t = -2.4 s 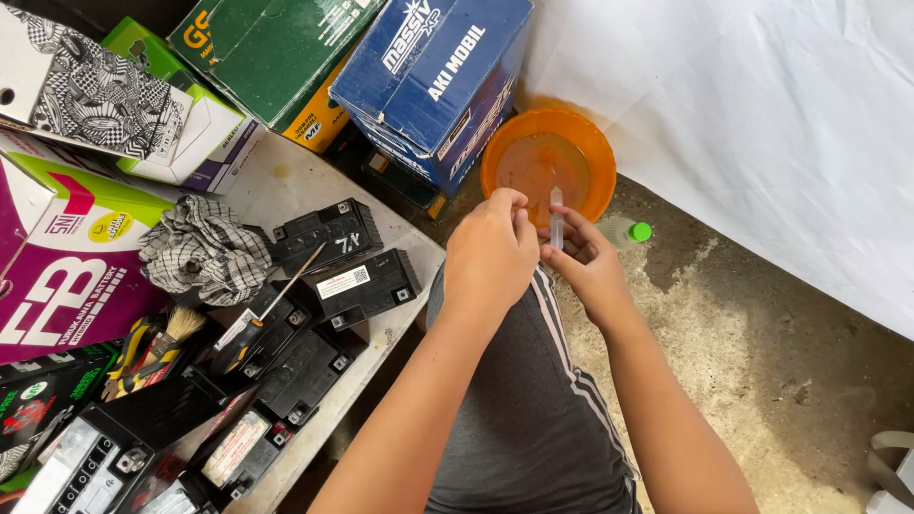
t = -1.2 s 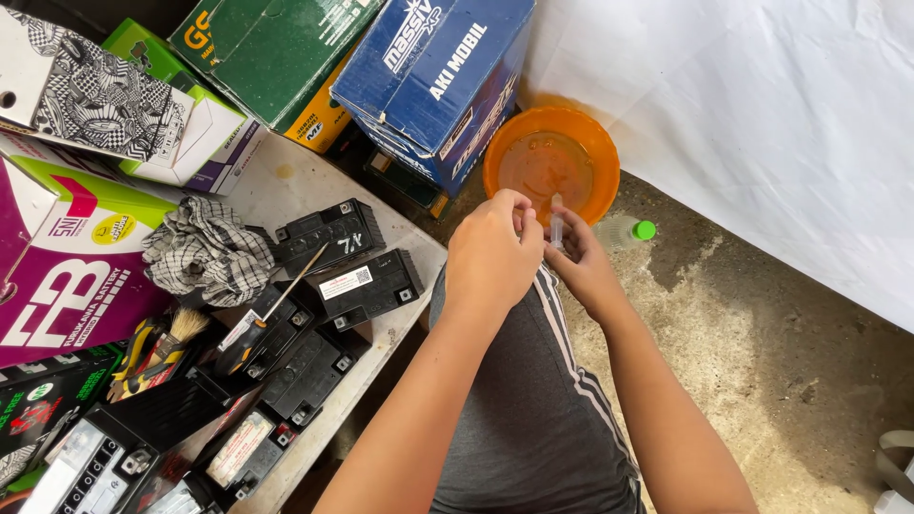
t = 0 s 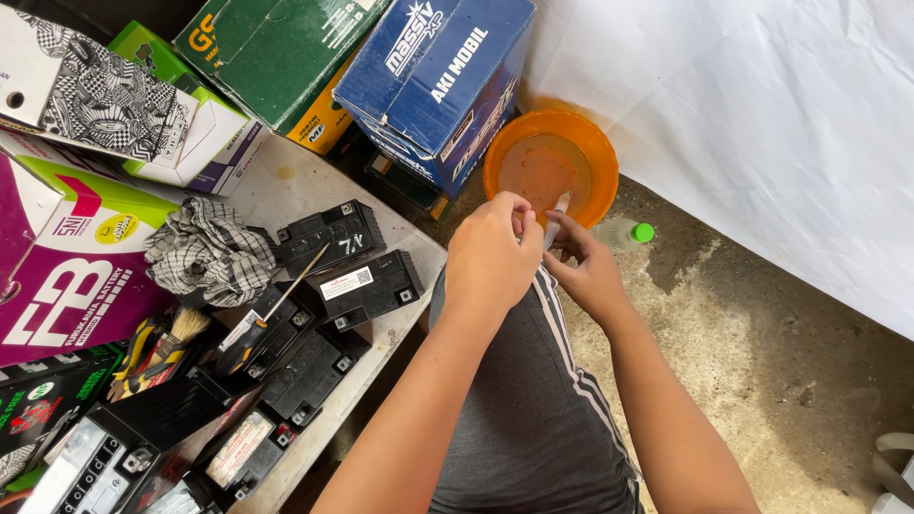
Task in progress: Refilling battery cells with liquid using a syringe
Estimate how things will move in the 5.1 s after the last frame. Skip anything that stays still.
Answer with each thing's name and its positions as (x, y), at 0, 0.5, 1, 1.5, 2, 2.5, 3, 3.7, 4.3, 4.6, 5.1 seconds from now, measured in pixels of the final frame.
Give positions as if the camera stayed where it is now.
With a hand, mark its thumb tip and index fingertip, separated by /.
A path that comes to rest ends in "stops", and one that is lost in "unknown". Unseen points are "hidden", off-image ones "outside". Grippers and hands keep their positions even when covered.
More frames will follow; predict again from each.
clear plastic syringe with needle: (553, 226) (552, 222) (551, 222) (553, 225) (552, 223) (553, 222) (552, 222) (551, 224) (299, 424) outside outside
left hand: (529, 218)/(525, 212) (528, 219)/(526, 211) (530, 219)/(526, 212) (529, 220)/(525, 213) (531, 218)/(526, 213) (529, 219)/(525, 212) (529, 220)/(525, 215) (511, 275)/(506, 254) (300, 448)/(264, 440) outside outside
right hand: (543, 259)/(551, 212) (540, 249)/(549, 209) (540, 248)/(544, 210) (540, 246)/(544, 216) (538, 246)/(538, 217) (539, 246)/(537, 219) (541, 243)/(539, 221) (548, 243)/(543, 212) (312, 427)/(290, 397) outside/(93, 508) outside

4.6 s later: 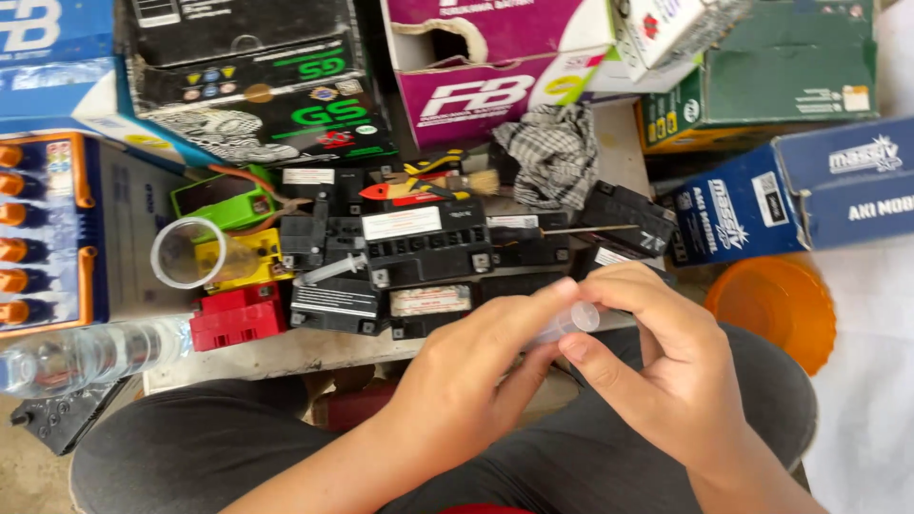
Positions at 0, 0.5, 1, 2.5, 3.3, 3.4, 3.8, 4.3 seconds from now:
clear plastic syringe with needle: (563, 324) (418, 179) (401, 144) (360, 161) (379, 148) stops
left hand: (555, 347)/(569, 288) (418, 216)/(384, 91) (394, 174)/(376, 60) (370, 196)/(345, 99) (397, 186)/(403, 141) (396, 185)/(404, 144) (399, 190)/(405, 152) (403, 189)/(408, 162)
right hand: (572, 341)/(571, 300) (447, 169)/(442, 131) (428, 126)/(429, 100) (344, 137)/(339, 128) (358, 102)/(352, 103) (357, 99)/(353, 105) (355, 100)/(354, 103) (363, 96)/(357, 98)

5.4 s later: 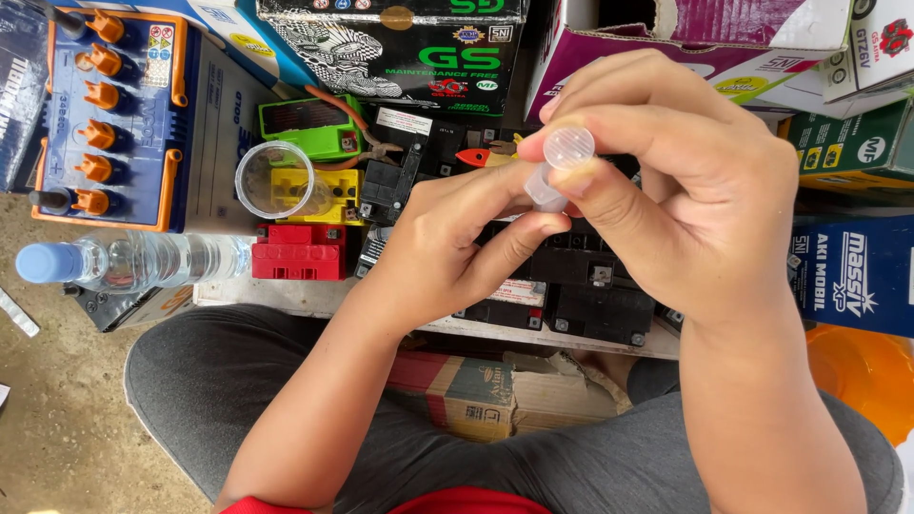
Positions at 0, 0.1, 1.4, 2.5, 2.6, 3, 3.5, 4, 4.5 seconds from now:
clear plastic syringe with needle: (547, 187) (551, 190) (555, 208) (559, 174) (560, 173) (569, 174) (577, 175) (580, 173) (571, 173)
left hand: (553, 226)/(564, 201) (555, 230)/(569, 199) (559, 244)/(579, 199) (560, 222)/(572, 201) (560, 222)/(571, 201) (565, 226)/(581, 189) (567, 230)/(587, 180) (570, 229)/(592, 179) (566, 230)/(585, 184)
right hand: (564, 156)/(536, 147) (568, 162)/(548, 149) (562, 190)/(557, 176) (567, 115)/(565, 100) (565, 115)/(568, 99) (584, 112)/(585, 101) (600, 99)/(607, 92) (604, 95)/(614, 79) (594, 95)/(597, 90)

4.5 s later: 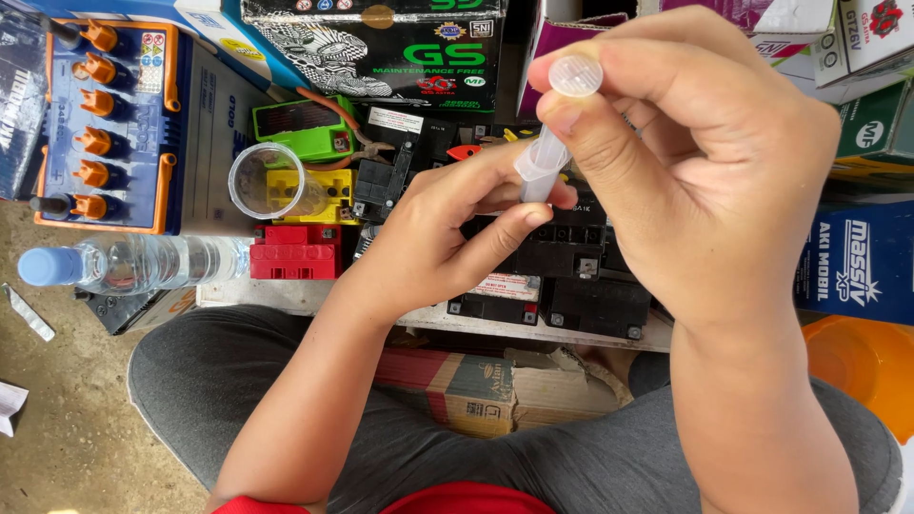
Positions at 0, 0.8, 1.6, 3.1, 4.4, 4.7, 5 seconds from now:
clear plastic syringe with needle: (543, 158) (545, 168) (541, 165) (546, 178) (730, 469) (840, 495) (908, 513)
left hand: (541, 216)/(561, 170) (529, 165)/(568, 133) (532, 165)/(563, 142) (536, 183)/(557, 164) (719, 483)/(778, 485) outside/(872, 512) outside
right hand: (558, 79)/(562, 74) (554, 74)/(556, 72) (557, 69)/(560, 73) (549, 93)/(557, 81) (729, 480)/(767, 398) (807, 500)/(838, 439) outside

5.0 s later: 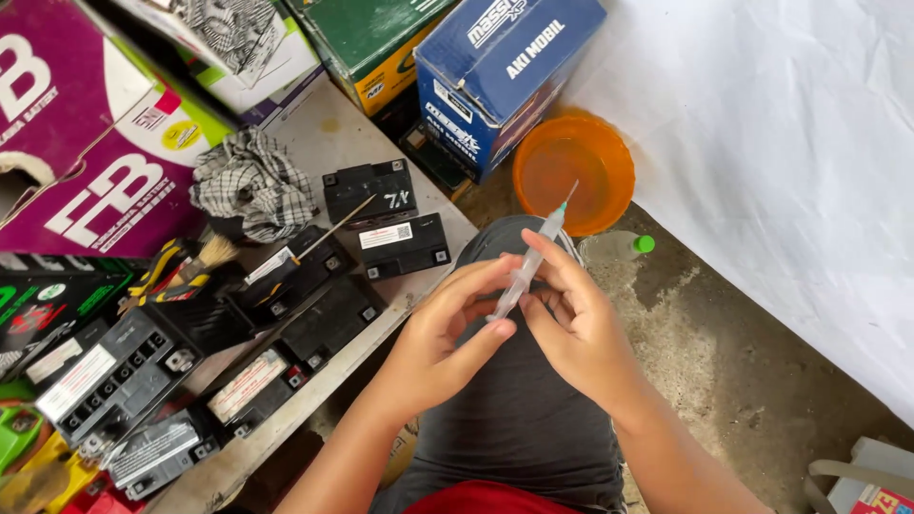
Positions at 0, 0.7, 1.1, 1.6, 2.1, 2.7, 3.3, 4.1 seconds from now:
clear plastic syringe with needle: (528, 268) (595, 204) (591, 208) (584, 207) (580, 210) (582, 208) (571, 198) (235, 333)
left hand: (509, 326)/(512, 260) (620, 233)/(605, 202) (591, 221)/(584, 194) (576, 215)/(579, 192) (573, 217)/(577, 194) (569, 219)/(574, 197) (541, 255)/(535, 219) outside/(211, 501)
right hand: (521, 300)/(521, 233) (588, 238)/(596, 188) (577, 226)/(583, 197) (567, 224)/(574, 203) (566, 222)/(569, 209) (576, 224)/(575, 212) (567, 223)/(566, 194) (245, 334)/(256, 278)

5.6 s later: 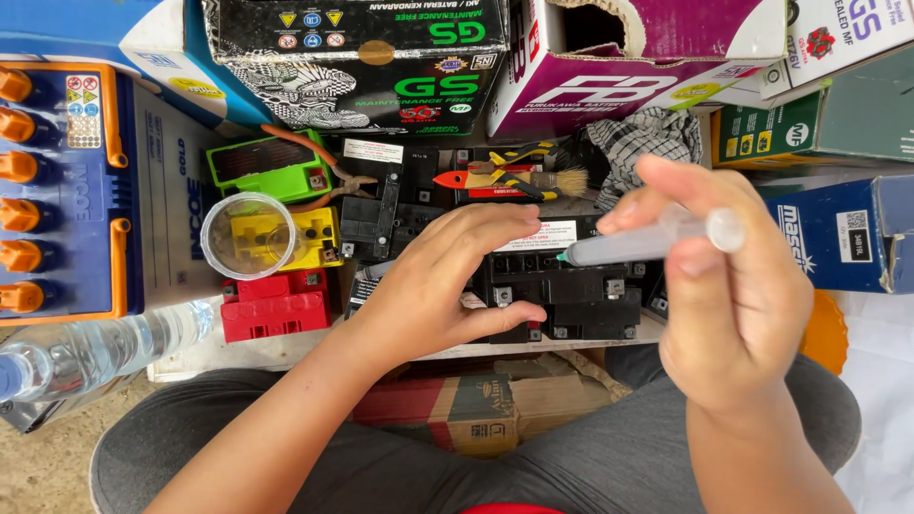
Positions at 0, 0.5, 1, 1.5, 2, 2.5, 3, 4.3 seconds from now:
clear plastic syringe with needle: (643, 243) (661, 223) (586, 214) (577, 222) (579, 231) (589, 197) (590, 218) (607, 238)
left hand: (543, 320)/(532, 230) (525, 244)/(556, 210) (558, 251)/(585, 210) (561, 253)/(571, 235) (566, 265)/(570, 250) (571, 245)/(598, 212) (569, 255)/(581, 229) (576, 268)/(594, 244)
right hand: (691, 244)/(651, 168) (741, 207)/(687, 128) (616, 167)/(582, 130) (609, 208)/(541, 163) (609, 231)/(540, 197) (623, 157)/(560, 132) (635, 211)/(555, 175) (655, 238)/(583, 200)

